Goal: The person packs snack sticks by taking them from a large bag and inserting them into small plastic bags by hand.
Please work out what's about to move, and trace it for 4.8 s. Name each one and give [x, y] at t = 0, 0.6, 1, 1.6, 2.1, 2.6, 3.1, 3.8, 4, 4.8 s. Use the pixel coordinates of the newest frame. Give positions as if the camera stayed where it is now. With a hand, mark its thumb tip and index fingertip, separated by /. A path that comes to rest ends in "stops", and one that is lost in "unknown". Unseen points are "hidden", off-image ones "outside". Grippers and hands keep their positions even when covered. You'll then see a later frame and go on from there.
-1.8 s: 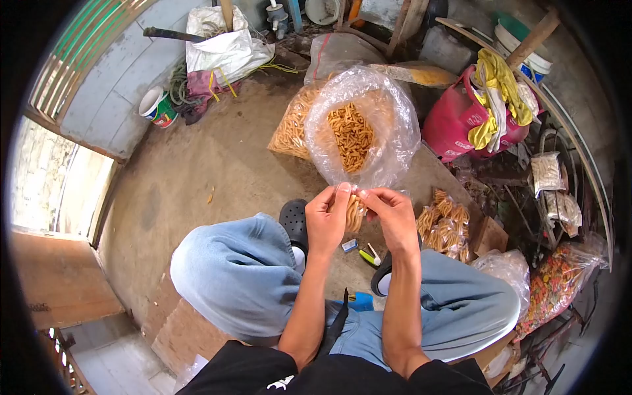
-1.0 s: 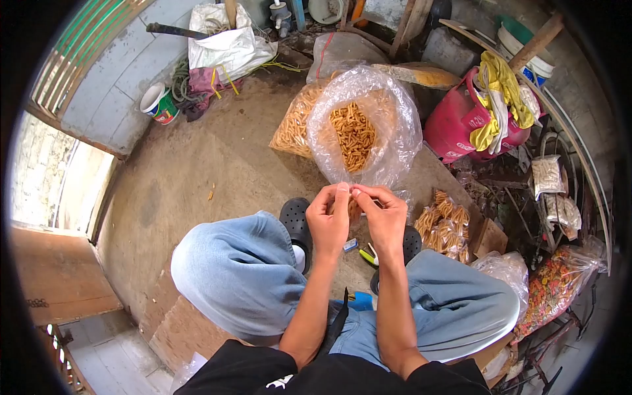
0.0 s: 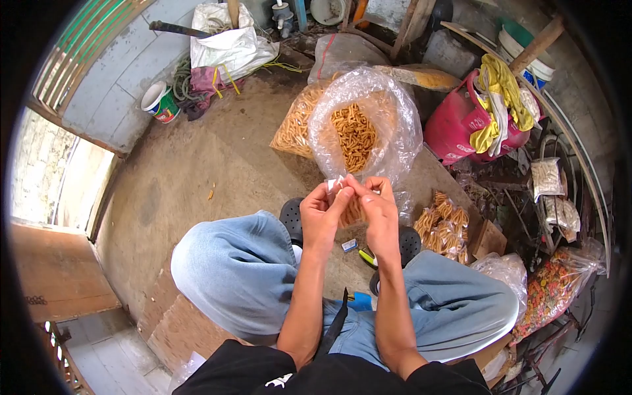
small filled bag of snack sticks: [349, 205] [356, 214] [355, 222] [357, 219] [363, 219] [359, 224] [359, 227] [360, 224] [361, 222] [356, 220]
left hand: [343, 186]/[345, 183] [358, 201]/[358, 196] [356, 201]/[358, 196] [358, 196]/[359, 190] [361, 201]/[362, 191] [364, 204]/[366, 200] [364, 207]/[366, 198] [362, 203]/[363, 200] stops
right hand: [364, 199]/[352, 180] [368, 199]/[364, 192] [366, 206]/[364, 202] [367, 205]/[365, 199] [374, 200]/[371, 197] [372, 207]/[370, 201] [372, 208]/[369, 202] [369, 199]/[367, 197] [371, 198]/[368, 196] [372, 198]/[370, 194]

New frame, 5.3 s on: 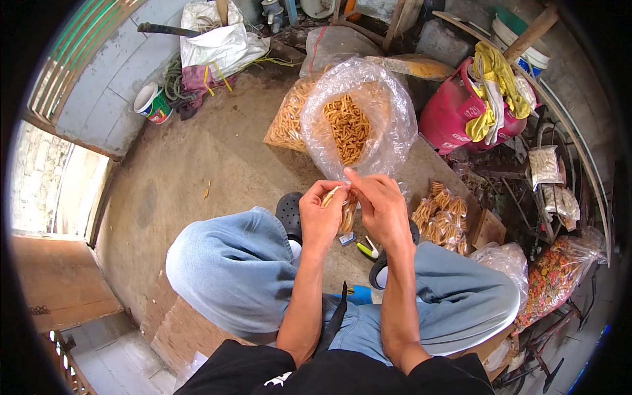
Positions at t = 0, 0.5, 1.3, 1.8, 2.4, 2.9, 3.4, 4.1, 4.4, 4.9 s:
small filled bag of snack sticks: [344, 209] [344, 204] [349, 200] [346, 203] [348, 205] [357, 205] [363, 209] [363, 209] [364, 216] [358, 208]
lime-green stapler: [367, 248] [367, 248] [367, 248] [367, 248] [364, 237] [345, 205] [365, 218] [377, 208] [380, 202] [378, 213]
left hand: [344, 188]/[345, 186] [343, 186]/[343, 182] [357, 189]/[356, 186] [345, 190]/[346, 188] [349, 197]/[349, 194] [361, 201]/[355, 192] [375, 208]/[364, 198] [368, 204]/[364, 199] [358, 197]/[363, 195] [354, 195]/[360, 188]
right hand: [362, 196]/[350, 177] [371, 188]/[373, 161] [366, 186]/[369, 184] [364, 233]/[371, 225] [359, 237]/[368, 231] [398, 217]/[385, 178] [390, 231]/[385, 200] [384, 221]/[384, 200] [386, 209]/[378, 196] [365, 221]/[367, 213]

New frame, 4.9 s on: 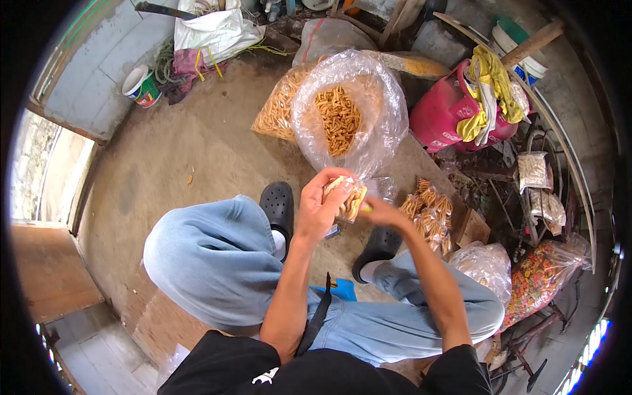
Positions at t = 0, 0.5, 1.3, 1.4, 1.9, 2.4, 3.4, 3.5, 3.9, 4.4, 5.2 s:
small filled bag of snack sticks: [349, 197] [350, 202] [358, 188] [359, 189] [411, 207] [410, 209] hidden hidden hidden hidden hidden
lime-green stapler: [366, 205] [345, 240] stops
small clear plastic bag: hidden hidden hidden hidden hidden hidden [390, 189] [400, 182] [370, 175] [341, 187] [387, 191]
left hand: [346, 183]/[352, 177] [350, 187]/[353, 185] [349, 187]/[348, 181] [351, 191]/[350, 185] [336, 188]/[336, 199] [331, 192]/[320, 183] [331, 191]/[323, 187] [334, 190]/[329, 187] [350, 184]/[358, 175] [320, 173]/[327, 172] [328, 180]/[325, 180]
right hand: [352, 213]/[353, 205] [344, 249]/[354, 235] [358, 196]/[355, 186] [360, 194]/[357, 186] [412, 202]/[412, 206] [416, 206]/[420, 208] [393, 191]/[394, 191] [410, 181]/[411, 180] [379, 166]/[376, 148] [348, 180]/[344, 171] [390, 200]/[396, 196]

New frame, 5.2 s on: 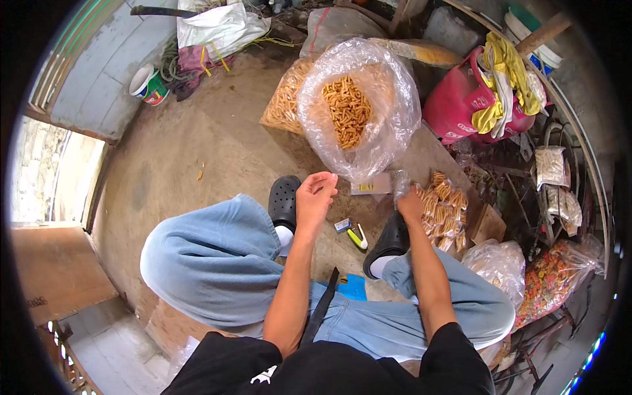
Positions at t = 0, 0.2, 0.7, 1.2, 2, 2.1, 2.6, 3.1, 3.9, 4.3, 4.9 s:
small clear plastic bag: hidden hidden [389, 181] [401, 189] [356, 186] [354, 186] [353, 193] [343, 211] [357, 188] [349, 203] [340, 203]
small clear plastic bag: hidden hidden hidden hidden [382, 192] [387, 185] [394, 187] [398, 194] hidden hidden hidden
left hand: [334, 176]/[332, 175] [335, 176]/[331, 175] [334, 177]/[330, 176] [339, 178]/[335, 177] [332, 174]/[335, 171] [329, 173]/[332, 169] [333, 180]/[335, 173] [347, 190]/[340, 200] [349, 188]/[349, 174] [344, 182]/[350, 185] [334, 180]/[332, 184]
right hand: [403, 195]/[409, 190] [386, 192]/[397, 177] [378, 191]/[381, 189] [418, 183]/[416, 178] [379, 177]/[380, 176] [386, 169]/[388, 168] [397, 195]/[402, 192] [401, 153]/[397, 150] [364, 184]/[361, 172] [367, 196]/[369, 190] [354, 197]/[343, 185]

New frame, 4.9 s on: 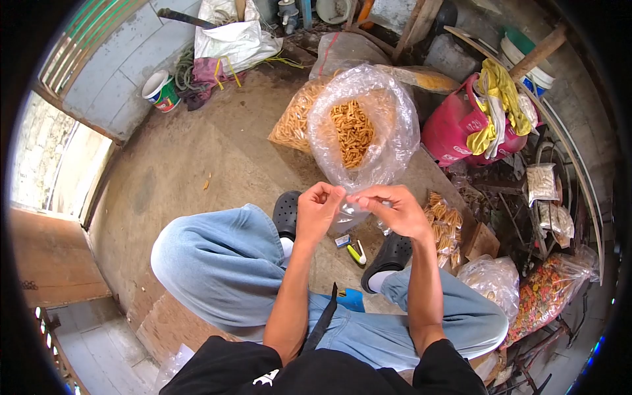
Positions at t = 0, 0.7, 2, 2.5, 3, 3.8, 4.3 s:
small clear plastic bag: [349, 211] [347, 186] [331, 186] [333, 185] [330, 179] [308, 171] [297, 173]
curved orange snack sticks: hidden hidden hidden [344, 149] [357, 139] [336, 171] [305, 180]
left hand: [343, 190]/[340, 195] [324, 181]/[327, 179] [316, 183]/[320, 182] [319, 183]/[324, 182] [314, 179]/[319, 178] [307, 176]/[311, 164] [297, 176]/[306, 168]
right hand: [361, 205]/[352, 194] [359, 193]/[348, 175] [361, 160]/[360, 156] [342, 155]/[341, 147] [367, 136]/[366, 138] [339, 179]/[339, 173] [354, 176]/[351, 164]

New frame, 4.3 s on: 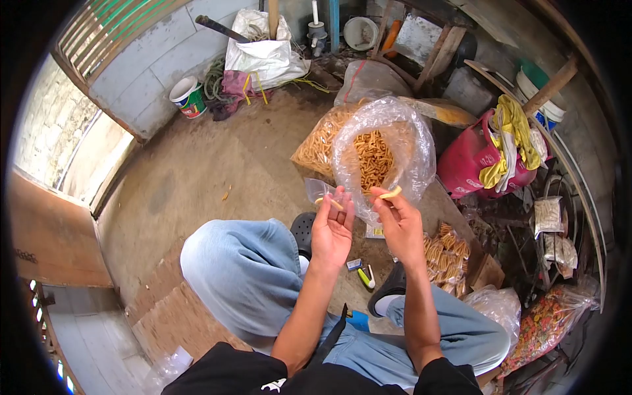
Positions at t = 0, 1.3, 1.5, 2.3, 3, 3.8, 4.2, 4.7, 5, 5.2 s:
small clear plastic bag: [324, 196] [351, 205] [353, 204] [345, 210] [351, 211] [351, 211] [352, 211] [346, 205] [342, 199] [347, 201]
curved orange snack sticks: [331, 202] [340, 198] [340, 196] [346, 211] [350, 213] [350, 213] [351, 213] [349, 206] stops
curved orange snack sticks: hidden hidden hidden hidden hidden hidden [366, 171] [371, 162] [378, 184] [378, 202]
left hand: [324, 198]/[332, 192] [344, 202]/[358, 199] [345, 201]/[359, 200] [330, 203]/[340, 201] [335, 202]/[345, 200] [336, 204]/[346, 202] [336, 204]/[346, 201] [333, 200]/[344, 196] [329, 197]/[340, 190] [332, 198]/[343, 190]
right hand: [378, 203]/[376, 192] [360, 216]/[356, 202] [359, 217]/[356, 205] [380, 185]/[378, 185] [382, 167]/[381, 165] [369, 164]/[369, 162] [365, 176]/[363, 172] [373, 164]/[374, 163] [389, 190]/[384, 183] [391, 208]/[385, 199]

